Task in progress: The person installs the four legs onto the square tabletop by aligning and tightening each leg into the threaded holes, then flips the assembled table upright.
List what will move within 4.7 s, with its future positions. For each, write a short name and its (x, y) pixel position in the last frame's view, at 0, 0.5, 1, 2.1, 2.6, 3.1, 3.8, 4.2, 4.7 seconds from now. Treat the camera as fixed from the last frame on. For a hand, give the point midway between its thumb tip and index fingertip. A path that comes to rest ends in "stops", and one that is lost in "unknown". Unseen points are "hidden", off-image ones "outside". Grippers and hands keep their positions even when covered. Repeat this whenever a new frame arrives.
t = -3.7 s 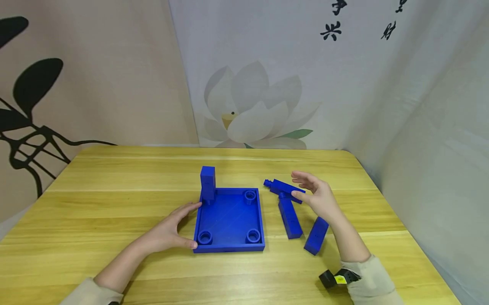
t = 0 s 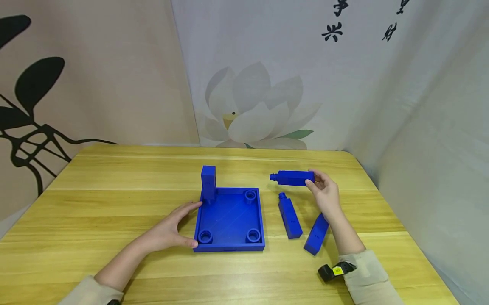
blue square table leg with threaded tip: (294, 178) (297, 177) (294, 177) (266, 171) (258, 175) (257, 177) stops
right hand: (302, 175) (303, 170) (294, 164) (264, 155) (255, 159) (254, 161) (252, 163) stops

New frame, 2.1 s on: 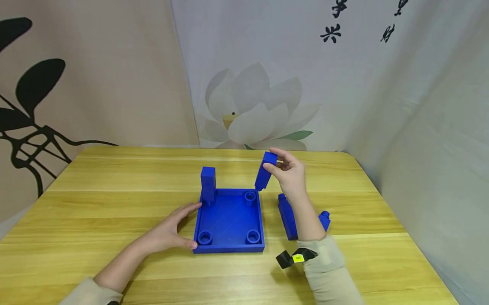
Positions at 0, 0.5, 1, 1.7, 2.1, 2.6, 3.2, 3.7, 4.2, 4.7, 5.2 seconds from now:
blue square table leg with threaded tip: (265, 172) (258, 176) (256, 178) (256, 179) (255, 180) stops
right hand: (263, 157) (255, 160) (253, 163) (251, 164) (250, 165) (248, 165) (248, 166) (246, 169) (246, 169) (251, 165) (250, 166)

